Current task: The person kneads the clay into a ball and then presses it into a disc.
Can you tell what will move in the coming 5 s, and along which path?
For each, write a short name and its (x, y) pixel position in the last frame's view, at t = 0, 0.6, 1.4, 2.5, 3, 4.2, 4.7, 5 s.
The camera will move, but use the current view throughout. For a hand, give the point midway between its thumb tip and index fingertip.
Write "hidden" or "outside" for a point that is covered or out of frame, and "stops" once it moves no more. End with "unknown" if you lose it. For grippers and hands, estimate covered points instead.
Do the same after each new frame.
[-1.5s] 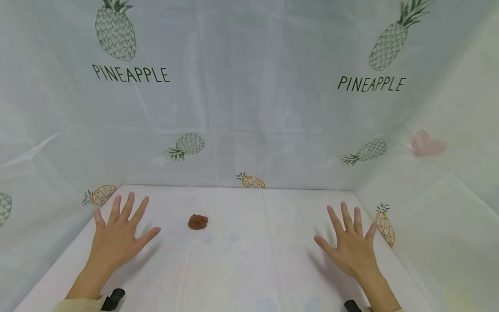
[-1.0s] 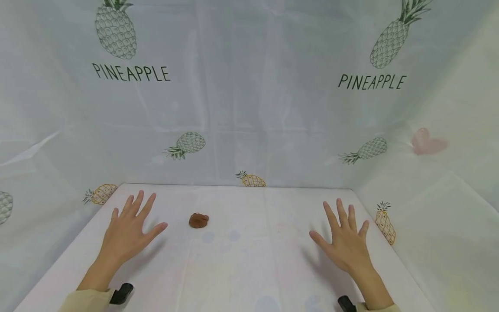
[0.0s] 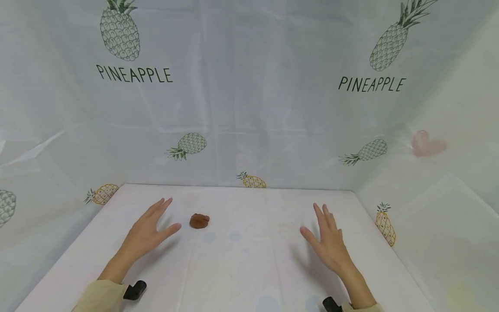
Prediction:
brown lump of clay: (200, 221) (200, 221) (200, 221) (199, 221) (199, 220) (205, 215) (220, 220) (230, 224)
left hand: (173, 214) (183, 215) (195, 216) (201, 221) (201, 221) (206, 216) (221, 221) (231, 225)
right hand: (311, 218) (306, 216) (300, 213) (299, 211) (296, 210) (282, 216) unknown

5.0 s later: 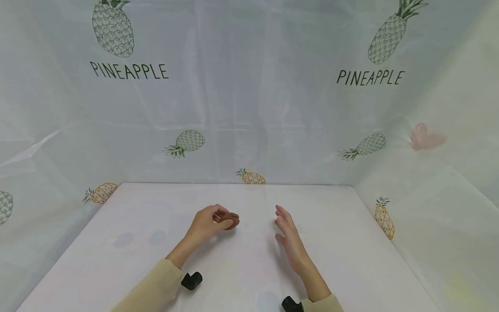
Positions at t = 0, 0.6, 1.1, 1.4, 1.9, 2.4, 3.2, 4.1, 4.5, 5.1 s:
brown lump of clay: (229, 221) (244, 229) (257, 235) (263, 238) (271, 241) (275, 244) stops
left hand: (230, 222) (246, 230) (260, 235) (266, 238) (274, 242) (278, 244) (284, 246) (287, 246) (284, 242) (265, 209)
right hand: (278, 214) (277, 213) (281, 211) (284, 210) (292, 208) (297, 208) (302, 210) stops

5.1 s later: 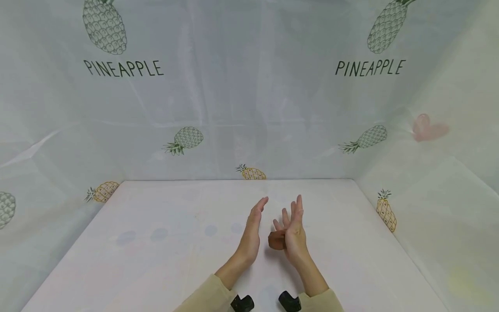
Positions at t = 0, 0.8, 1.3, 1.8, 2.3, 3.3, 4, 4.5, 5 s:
brown lump of clay: (278, 240) (262, 230) (258, 229) (256, 232) (265, 230) (249, 225) (250, 227) (261, 229) (261, 231)
left hand: (264, 205) (240, 192) (236, 188) (239, 191) (251, 195) (227, 183) (236, 186) (249, 192) (248, 193)
right hand: (304, 203) (287, 188) (280, 191) (276, 193) (281, 187) (260, 195) (265, 192) (279, 186) (277, 189)

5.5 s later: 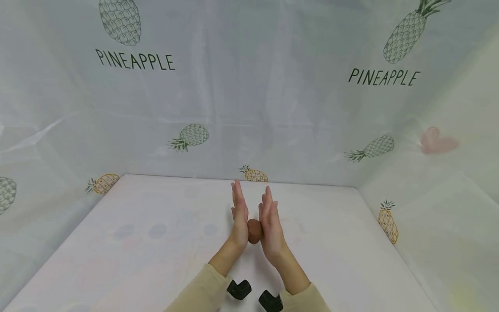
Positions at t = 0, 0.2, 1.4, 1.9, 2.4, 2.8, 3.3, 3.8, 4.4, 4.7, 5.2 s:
brown lump of clay: (254, 231) (254, 230) (266, 233) (252, 231) (260, 233) (263, 235) (256, 234) (255, 233) (261, 233) (259, 232) (251, 235)
left hand: (237, 190) (237, 191) (252, 196) (234, 187) (246, 192) (251, 194) (240, 189) (235, 188) (243, 188) (239, 187) (232, 186)
right hand: (274, 195) (276, 194) (282, 192) (268, 196) (275, 193) (279, 192) (271, 196) (274, 194) (285, 190) (280, 191) (281, 196)

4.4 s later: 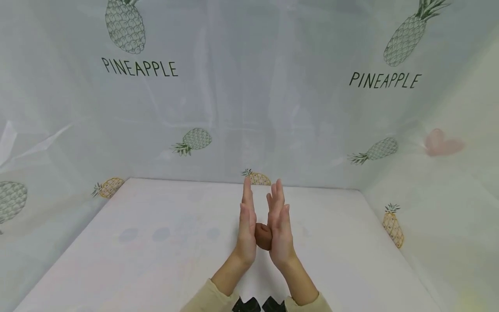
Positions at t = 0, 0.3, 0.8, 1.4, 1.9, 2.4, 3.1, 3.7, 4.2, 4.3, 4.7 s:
brown lump of clay: (264, 237) (261, 235) (253, 238) (270, 238) (272, 239) (250, 236) (260, 237) (266, 238) (252, 239) (248, 238) (247, 238)
left hand: (245, 191) (241, 190) (234, 189) (260, 197) (260, 205) (231, 189) (247, 194) (250, 198) (229, 189) (224, 186) (227, 186)
right hand: (287, 193) (282, 194) (283, 199) (302, 191) (298, 191) (272, 198) (283, 195) (287, 192) (267, 199) (263, 200) (263, 200)

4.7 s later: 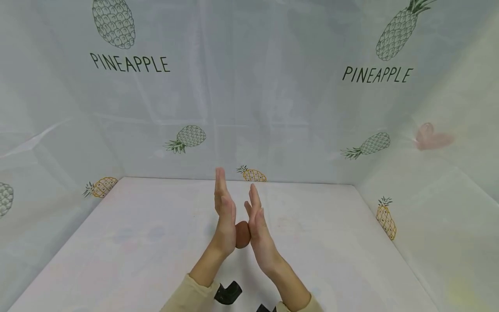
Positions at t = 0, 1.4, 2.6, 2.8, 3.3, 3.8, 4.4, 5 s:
brown lump of clay: (242, 235) (252, 235) (260, 233) (267, 234) (262, 234) (247, 233) (250, 231) (262, 233)
left hand: (221, 182) (237, 193) (249, 194) (257, 198) (252, 196) (233, 188) (237, 188) (251, 197)
right hand: (258, 196) (267, 194) (283, 187) (290, 185) (282, 188) (261, 195) (265, 193) (277, 189)

